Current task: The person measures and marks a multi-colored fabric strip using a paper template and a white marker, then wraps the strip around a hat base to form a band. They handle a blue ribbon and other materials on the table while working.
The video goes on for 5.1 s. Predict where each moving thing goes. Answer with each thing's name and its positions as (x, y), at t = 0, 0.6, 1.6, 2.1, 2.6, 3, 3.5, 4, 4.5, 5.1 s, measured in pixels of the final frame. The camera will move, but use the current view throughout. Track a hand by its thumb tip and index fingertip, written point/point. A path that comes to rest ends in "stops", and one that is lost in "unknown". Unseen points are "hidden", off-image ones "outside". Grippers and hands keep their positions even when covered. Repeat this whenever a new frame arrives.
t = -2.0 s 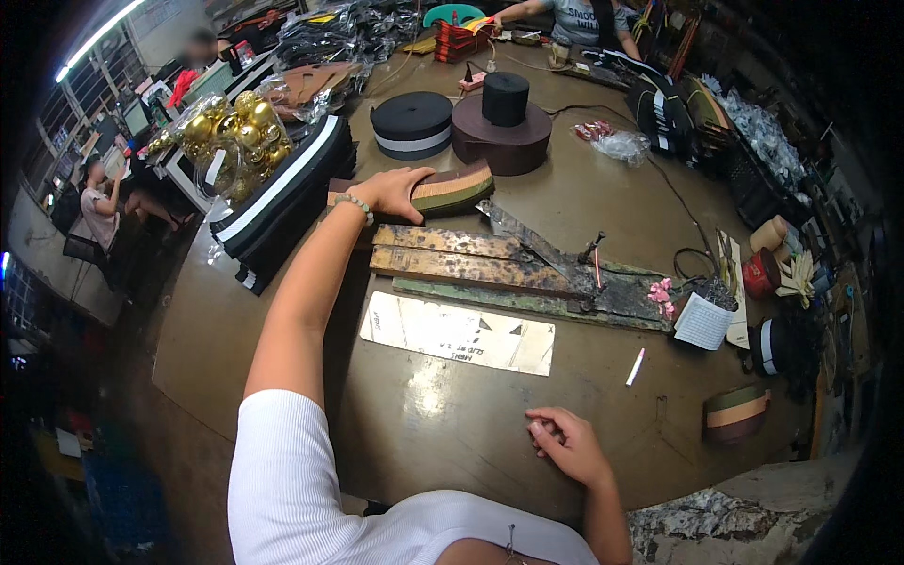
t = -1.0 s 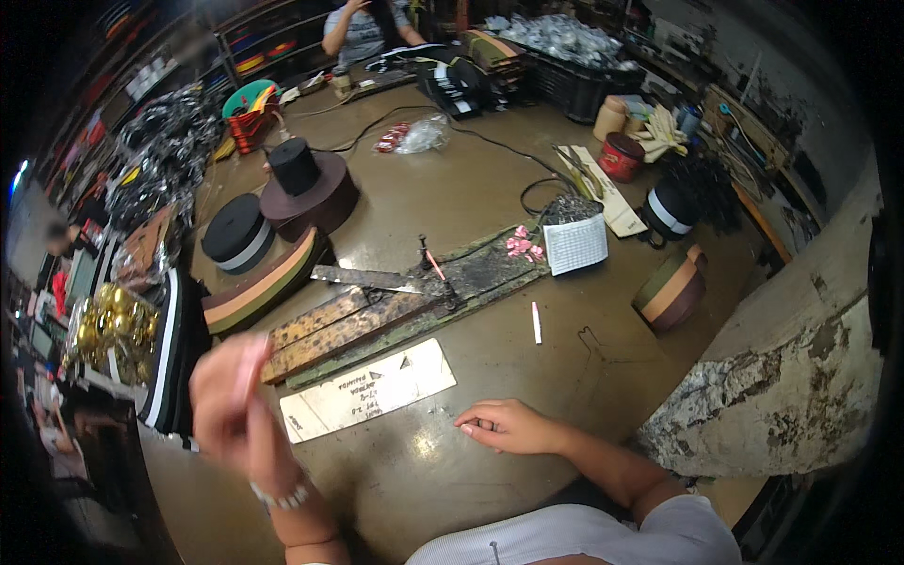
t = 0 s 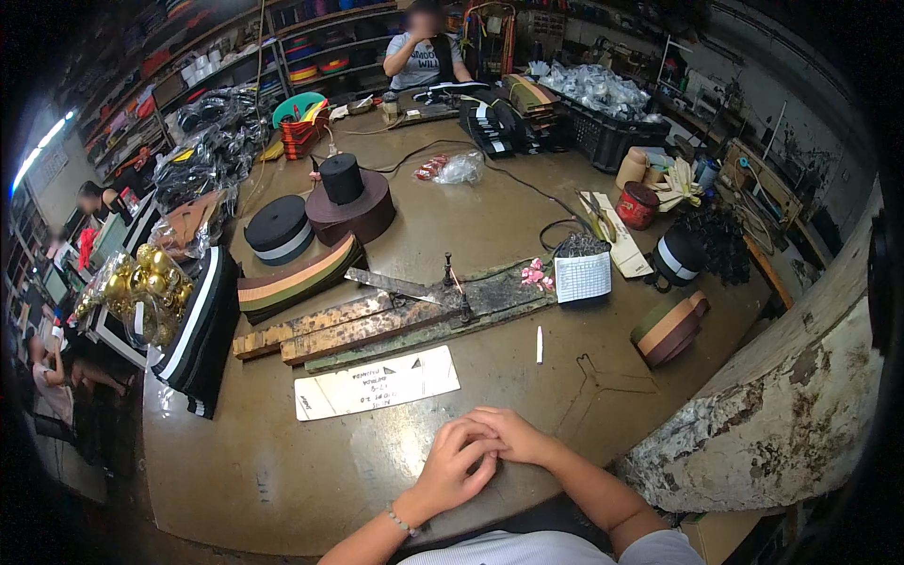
clear plastic bag of red slices: (452, 168) (452, 168) (450, 166) (499, 180) (512, 334) (454, 436) (443, 459) (454, 445) (440, 451) (434, 445)
left hand: (491, 457)/(499, 445) (493, 464)/(495, 445) (494, 465)/(505, 456) (494, 459)/(502, 449) (474, 419)/(435, 379) (420, 447)/(421, 429) (386, 442)/(384, 426) (431, 418)/(423, 417) (430, 411)/(428, 410) (421, 407)/(421, 401)
right hand: (469, 445)/(458, 427) (476, 447)/(458, 428) (473, 164)/(480, 165) (491, 123)/(496, 129) (516, 225)/(516, 237) (506, 456)/(500, 452) (491, 503)/(472, 480) (470, 460)/(469, 447) (448, 470)/(452, 443) (443, 453)/(441, 432)

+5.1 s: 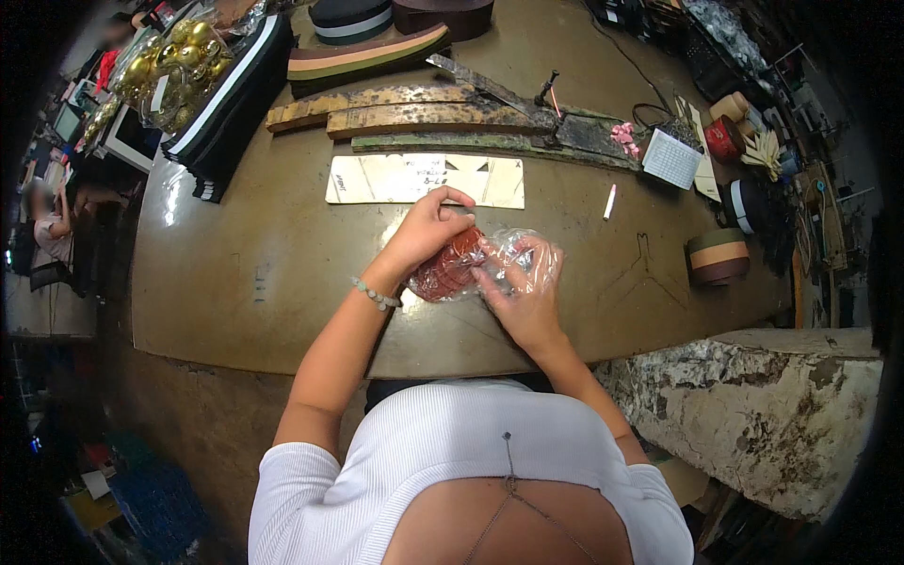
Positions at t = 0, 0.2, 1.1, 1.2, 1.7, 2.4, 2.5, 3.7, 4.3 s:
clear plastic bag of red slices: (477, 264) (477, 260) (482, 243) (481, 247) (504, 256) (498, 264) (498, 264) (564, 231) (795, 210)
round red slice: hidden hidden hidden (503, 262) (602, 234) hidden hidden (616, 498) hidden
left hand: (472, 219)/(471, 213) (475, 227)/(475, 220) (465, 208)/(469, 199) (462, 201)/(466, 194) (448, 195)/(450, 191) (444, 198)/(448, 197) (444, 197)/(447, 196) (458, 211)/(463, 204) (453, 215)/(455, 209)
right hand: (480, 278)/(487, 252) (485, 266)/(491, 245) (502, 256)/(496, 237) (509, 267)/(504, 248) (607, 228)/(608, 225) outside outside (601, 213)/(578, 184) (833, 208)/(834, 205)

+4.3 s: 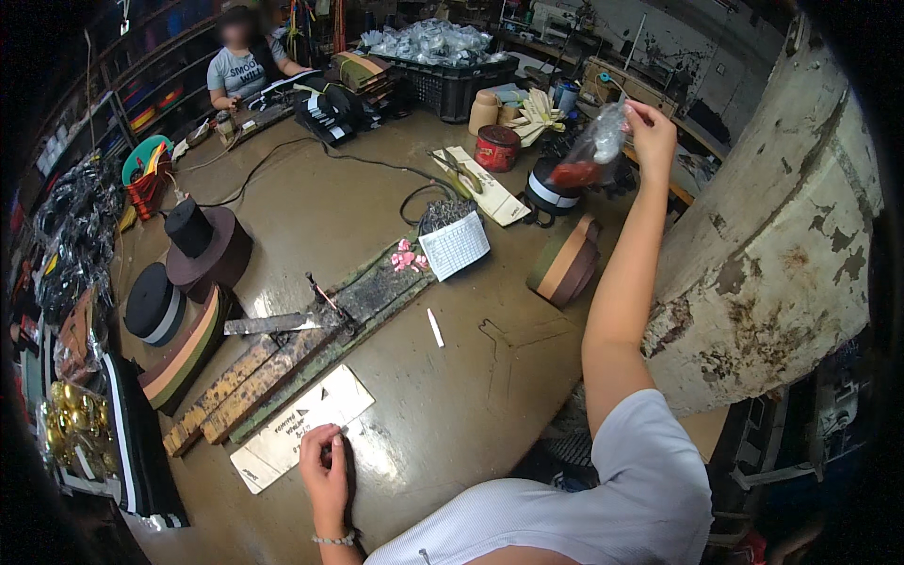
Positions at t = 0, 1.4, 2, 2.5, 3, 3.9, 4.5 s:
clear plastic bag of red slices: (592, 153) hidden (610, 180) stops
roll of green, tan and brown striped webbing: (565, 261) (565, 261) (565, 261) (565, 261) (565, 261) (551, 249) (555, 243)
left hand: (336, 440)/(335, 433) outside unknown
right hand: (624, 106)/(623, 100) (607, 122)/(609, 114) (445, 393)/(438, 384) (430, 442)/(409, 414) (430, 441)/(405, 406) (585, 216)/(605, 202) (583, 189)/(605, 167)

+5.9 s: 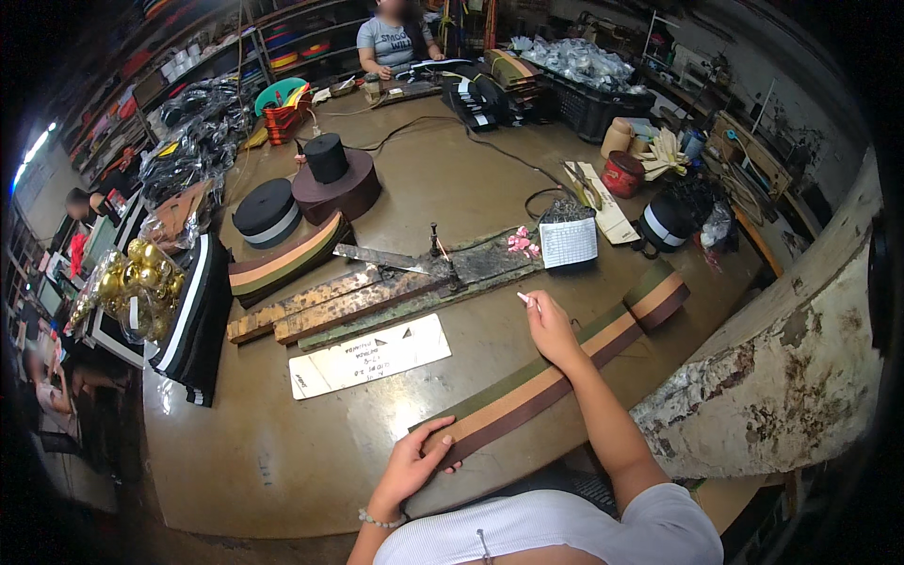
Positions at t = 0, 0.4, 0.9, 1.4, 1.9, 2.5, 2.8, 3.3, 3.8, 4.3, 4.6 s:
roll of green, tan and brown striped webbing: (657, 295) (657, 296) (656, 296) (656, 295) (657, 294) (644, 305) (631, 317) (630, 316) (635, 311) (632, 303) (591, 317)
white marking pencil: (525, 299) (523, 312) (515, 322) (512, 330) (516, 330) (588, 300) (710, 344) (729, 398) (640, 359) (630, 310) (619, 309)
left hand: (450, 440)/(454, 423) (453, 444)/(455, 426) (447, 443)/(454, 425) (448, 444)/(455, 429) (438, 441)/(442, 420) (391, 435)/(399, 422) (370, 433)/(379, 422) (380, 428)/(385, 420) (381, 431)/(384, 425) (366, 438)/(370, 435) (283, 451)/(283, 449)
right hand: (528, 302)/(528, 301) (513, 317)/(522, 317) (511, 326)/(516, 327) (505, 336)/(515, 336) (504, 344)/(518, 338) (533, 330)/(551, 336) (614, 378)/(602, 449) (520, 387)/(546, 403) (570, 336)/(587, 351) (613, 316)/(628, 311) (588, 319)/(617, 304)

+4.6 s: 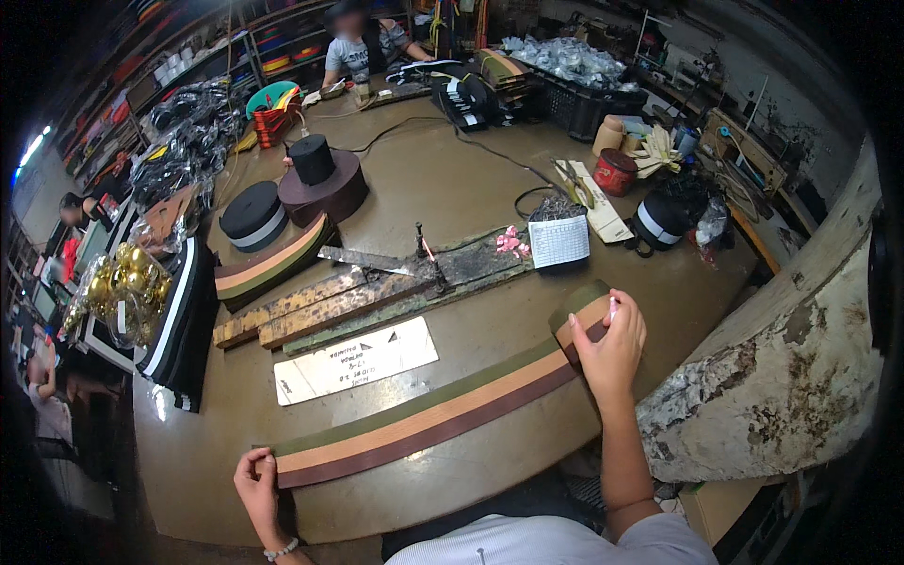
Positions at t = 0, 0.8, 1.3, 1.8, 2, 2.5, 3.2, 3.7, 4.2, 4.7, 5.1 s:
roll of green, tan and brown striped webbing: (583, 318) (615, 303) (626, 301) stops
white marking pencil: (613, 309) (652, 295) (678, 299) (681, 318) (678, 316) (677, 316) (674, 318) (671, 331) (677, 322) (571, 371) (445, 410)
left hand: (270, 458)/(271, 456) (203, 479)/(196, 470) (196, 488)/(192, 481) (193, 489)/(192, 479) (192, 491)/(191, 483) (190, 492)/(189, 486) (277, 419)/(258, 397) (499, 434)/(505, 404) (492, 434)/(500, 406) (481, 424)/(488, 398) (436, 396)/(447, 391)
right hand: (581, 320)/(611, 304) (617, 297)/(649, 282) (657, 281)/(665, 288) (670, 298)/(675, 294) (668, 298)/(671, 294) (672, 298)/(671, 306) (663, 300)/(667, 309) (661, 320)/(665, 312) (668, 319)/(669, 302) (513, 408)/(505, 413) (442, 397)/(421, 404)

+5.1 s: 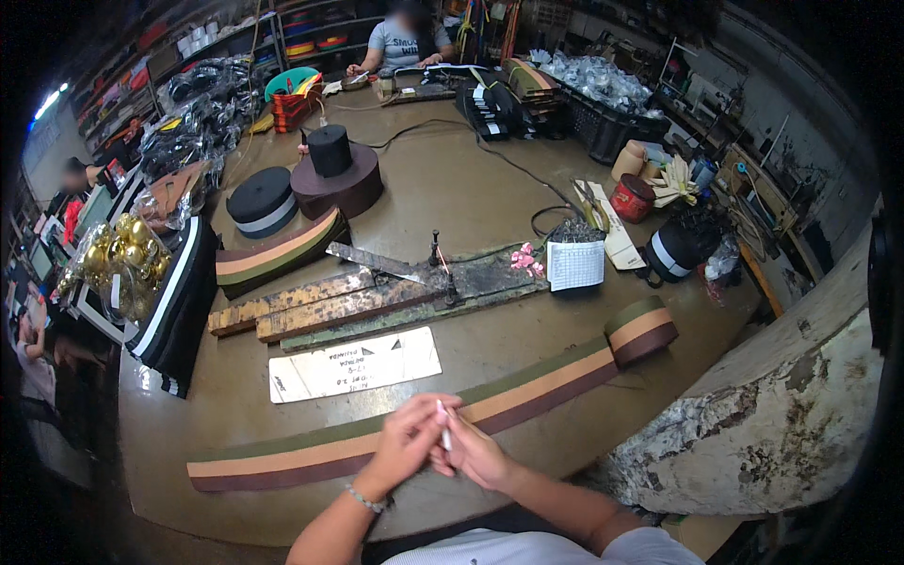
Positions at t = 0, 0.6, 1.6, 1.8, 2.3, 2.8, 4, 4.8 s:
white marking pencil: (444, 425) (407, 373) (412, 371) (414, 373) (409, 382) (474, 342) (477, 343) (440, 359)
cream paper template with writing: (355, 366) (355, 366) (355, 366) (355, 366) (355, 366) (355, 366) (360, 376) (357, 390)
left hand: (437, 410)/(448, 406) (404, 382)/(405, 366) (403, 379)/(408, 366) (409, 382)/(412, 368) (417, 390)/(406, 376) (442, 407)/(437, 384) (401, 396)/(382, 356) (391, 408)/(375, 367)
right hand: (442, 411)/(419, 416) (406, 387)/(401, 375) (418, 372)/(411, 370) (418, 373)/(414, 372) (415, 381)/(412, 374) (483, 324)/(464, 328) (447, 348)/(465, 356) (429, 359)/(447, 355)

